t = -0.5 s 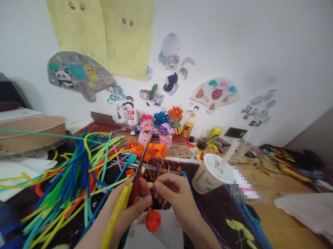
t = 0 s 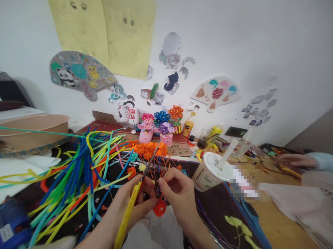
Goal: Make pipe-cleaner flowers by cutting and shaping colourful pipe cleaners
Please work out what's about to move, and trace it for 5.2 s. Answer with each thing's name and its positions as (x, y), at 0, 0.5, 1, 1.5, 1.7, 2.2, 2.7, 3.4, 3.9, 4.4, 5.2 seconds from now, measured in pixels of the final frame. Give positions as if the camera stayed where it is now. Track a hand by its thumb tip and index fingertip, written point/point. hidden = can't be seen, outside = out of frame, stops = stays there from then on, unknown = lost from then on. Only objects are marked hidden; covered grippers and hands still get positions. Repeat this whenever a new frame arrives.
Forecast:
scissors with yellow and red handles: (140, 182) (140, 179) (135, 173) (137, 173) (137, 173) (135, 171) (135, 170) (140, 179) (145, 185) stops
orange pipe-cleaner flower with stem: (159, 207) (156, 220) (152, 218) (151, 216) (152, 218) (151, 210) (148, 211) (156, 189) (162, 184) stops
left hand: (162, 198)/(153, 188) (161, 205)/(155, 202) (154, 201)/(148, 196) (154, 198)/(151, 194) (155, 200)/(149, 196) (155, 193)/(148, 191) (152, 193)/(148, 193) (143, 188)/(138, 187) (147, 197)/(137, 199) stops
right hand: (159, 180)/(166, 189) (161, 181)/(163, 189) (158, 182)/(159, 189) (162, 174)/(159, 181) (160, 174)/(159, 185) (162, 172)/(165, 186) (152, 190)/(153, 193) (163, 175)/(162, 179) (169, 170)/(165, 178) (169, 171)/(164, 175) (170, 170)/(168, 177)

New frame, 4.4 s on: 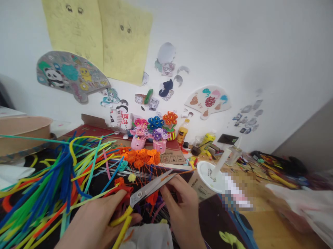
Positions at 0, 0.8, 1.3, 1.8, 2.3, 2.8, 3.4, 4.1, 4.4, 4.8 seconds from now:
orange pipe-cleaner flower with stem: (152, 198) (153, 199) (153, 202) (152, 203) (152, 202) (150, 204) (151, 208) (149, 211) (146, 211) (144, 214)
left hand: (135, 215)/(122, 221) (134, 215)/(124, 220) (131, 211)/(124, 212) (130, 213)/(127, 214) (129, 216)/(127, 220) (131, 219)/(131, 218) (129, 218)/(131, 219) (133, 226)/(136, 212) (134, 221)/(134, 214) (135, 221)/(135, 213)
right hand: (161, 183)/(154, 189) (161, 182)/(159, 191) (160, 183)/(155, 187) (159, 184)/(153, 187) (158, 185)/(153, 189) (155, 186)/(151, 191) (158, 184)/(155, 188) (156, 188)/(154, 195) (153, 190)/(152, 197) (151, 193)/(149, 199)

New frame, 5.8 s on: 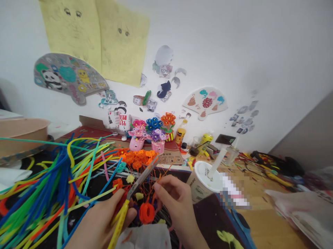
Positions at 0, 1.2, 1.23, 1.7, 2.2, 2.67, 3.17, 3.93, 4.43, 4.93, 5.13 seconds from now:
scissors with yellow and red handles: (129, 197) (134, 204) (134, 204) (133, 205) (131, 200) (105, 180) (106, 178) (128, 160) (145, 154) (141, 163) (141, 179)
orange pipe-cleaner flower with stem: (147, 212) (151, 204) (151, 204) (151, 205) (150, 208) outside (138, 246) (156, 225) outside (155, 220) (156, 204)
left hand: (135, 207)/(134, 206) (135, 219)/(128, 229) (135, 219)/(128, 229) (138, 218)/(128, 232) (133, 213)/(135, 206) (132, 190)/(124, 198) (133, 183)/(120, 185) (152, 169)/(136, 183) (168, 173)/(152, 174) (154, 169)/(150, 176) (149, 190)/(143, 184)
right hand: (154, 183)/(155, 191) (161, 180)/(159, 187) (161, 180)/(159, 187) (160, 181)/(159, 187) (158, 181)/(158, 189) (131, 219)/(139, 231) (123, 221)/(130, 209) (144, 205)/(142, 205) (158, 198)/(149, 202) (154, 187)/(153, 191) (162, 179)/(159, 179)

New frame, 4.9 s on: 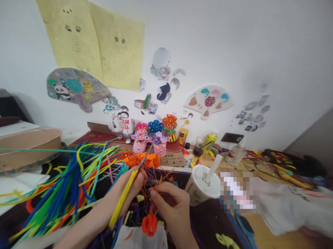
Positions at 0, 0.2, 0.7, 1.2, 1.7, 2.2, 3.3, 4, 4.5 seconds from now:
scissors with yellow and red handles: (138, 170) (140, 184) (142, 194) (144, 196) stops
orange pipe-cleaner flower with stem: (150, 224) (151, 209) (151, 202) (154, 201) (157, 201) (159, 201) (154, 202) (152, 200) (148, 204)
left hand: (149, 177)/(147, 181) (146, 195)/(143, 188) (144, 206)/(139, 205) (144, 207)/(139, 207) (145, 207)/(141, 208) (145, 210)/(140, 212) (143, 206)/(142, 206) (141, 204)/(142, 206) (142, 208)/(142, 205)
right hand: (150, 193)/(149, 197) (159, 185)/(155, 184) (160, 184)/(156, 190) (164, 185)/(157, 189) (166, 184)/(158, 186) (166, 184)/(159, 187) (163, 185)/(154, 188) (162, 185)/(156, 189) (158, 187)/(154, 196)

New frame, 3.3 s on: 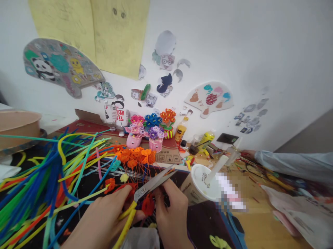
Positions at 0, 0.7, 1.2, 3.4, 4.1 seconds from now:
orange pipe-cleaner flower with stem: (148, 205) (145, 204) (140, 207) stops
right hand: (159, 186)/(149, 189) (158, 185)/(150, 190) (153, 188)/(147, 197) (152, 187)/(145, 192) (151, 188)/(143, 195)

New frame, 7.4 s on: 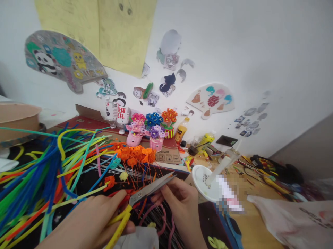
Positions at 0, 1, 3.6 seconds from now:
left hand: (126, 218)/(123, 218) (126, 219)/(118, 226) unknown

